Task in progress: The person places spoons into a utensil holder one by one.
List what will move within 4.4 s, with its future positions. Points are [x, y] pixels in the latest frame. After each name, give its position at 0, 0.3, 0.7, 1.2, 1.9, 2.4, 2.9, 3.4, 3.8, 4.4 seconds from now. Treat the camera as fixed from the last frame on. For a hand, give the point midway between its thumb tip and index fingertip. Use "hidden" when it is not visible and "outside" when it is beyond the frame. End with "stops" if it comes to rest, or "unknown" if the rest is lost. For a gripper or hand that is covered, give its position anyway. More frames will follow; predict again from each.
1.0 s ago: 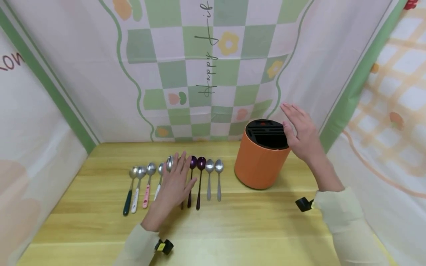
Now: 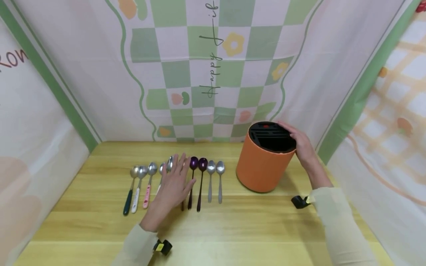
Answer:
long copper-gold spoon: [184, 182] [184, 182] [184, 182] [184, 182] [184, 182] [184, 183] [183, 182] [184, 176] [188, 170] [200, 161]
left hand: [201, 168] [200, 168] [194, 174] [191, 181] [191, 181] [192, 183] [190, 177] [191, 174] [198, 171] [211, 164]

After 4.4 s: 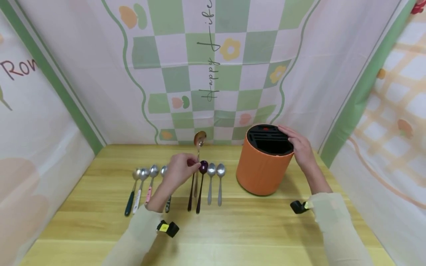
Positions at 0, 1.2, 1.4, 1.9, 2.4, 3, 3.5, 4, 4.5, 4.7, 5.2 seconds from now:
long copper-gold spoon: [198, 163] [234, 142] [241, 139] [258, 124] [274, 115] [281, 118] [282, 121] [278, 123] [276, 129] [277, 135] [293, 140]
left hand: [209, 166] [245, 146] [252, 143] [268, 131] [285, 121] [291, 125] [291, 130] [288, 130] [287, 131] [284, 131] [264, 128]

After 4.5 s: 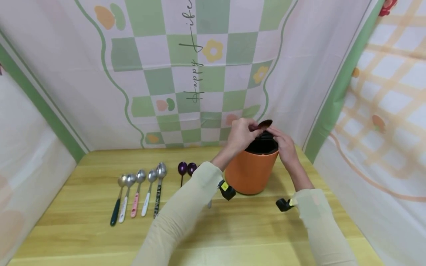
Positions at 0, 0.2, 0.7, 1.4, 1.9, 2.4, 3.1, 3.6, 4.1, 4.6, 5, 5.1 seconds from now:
long copper-gold spoon: [261, 129] [262, 134] [278, 139] stops
long purple spoon: [182, 179] [182, 179] [182, 179] [182, 179] [182, 179] [182, 179] [182, 179] [182, 179] [182, 179] [177, 187] stops
left hand: [271, 130] [269, 130] [249, 128] [225, 139] [213, 148] [203, 162] [193, 176] [190, 185] stops

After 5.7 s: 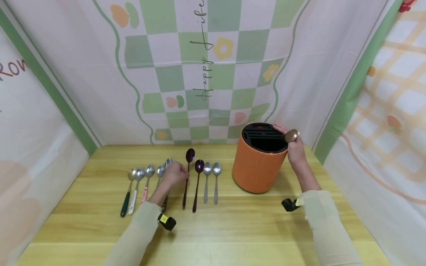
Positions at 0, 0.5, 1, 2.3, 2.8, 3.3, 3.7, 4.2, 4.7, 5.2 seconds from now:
long purple spoon: [187, 177] [191, 172] [197, 167] [221, 156] [233, 146] [251, 131] [259, 122] [272, 113] [275, 114] [277, 120]
left hand: [195, 177] [202, 171] [208, 167] [231, 158] [243, 147] [261, 134] [269, 126] [281, 117] [283, 118] [285, 125]

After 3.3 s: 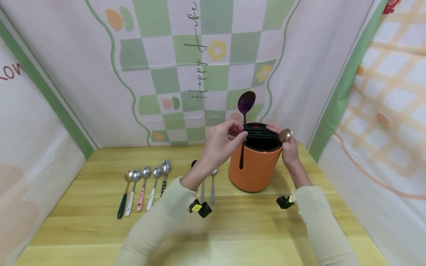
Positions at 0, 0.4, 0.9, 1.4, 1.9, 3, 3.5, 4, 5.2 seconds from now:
long purple spoon: [244, 130] [252, 121] [264, 113] [268, 114] [270, 120] [274, 135] [280, 137] stops
left hand: [254, 133] [262, 125] [273, 116] [276, 117] [277, 124] [277, 136] [266, 135] [239, 135] [210, 158]

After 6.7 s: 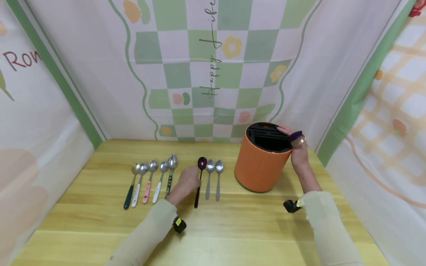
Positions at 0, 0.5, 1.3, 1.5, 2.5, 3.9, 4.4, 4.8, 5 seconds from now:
long purple spoon: [200, 182] [198, 183] [198, 183] [198, 182] [196, 180] [204, 171] [208, 167] [212, 165] [215, 162]
left hand: [207, 183] [207, 183] [208, 183] [208, 183] [204, 183] [213, 173] [218, 171] [221, 169] [224, 166]

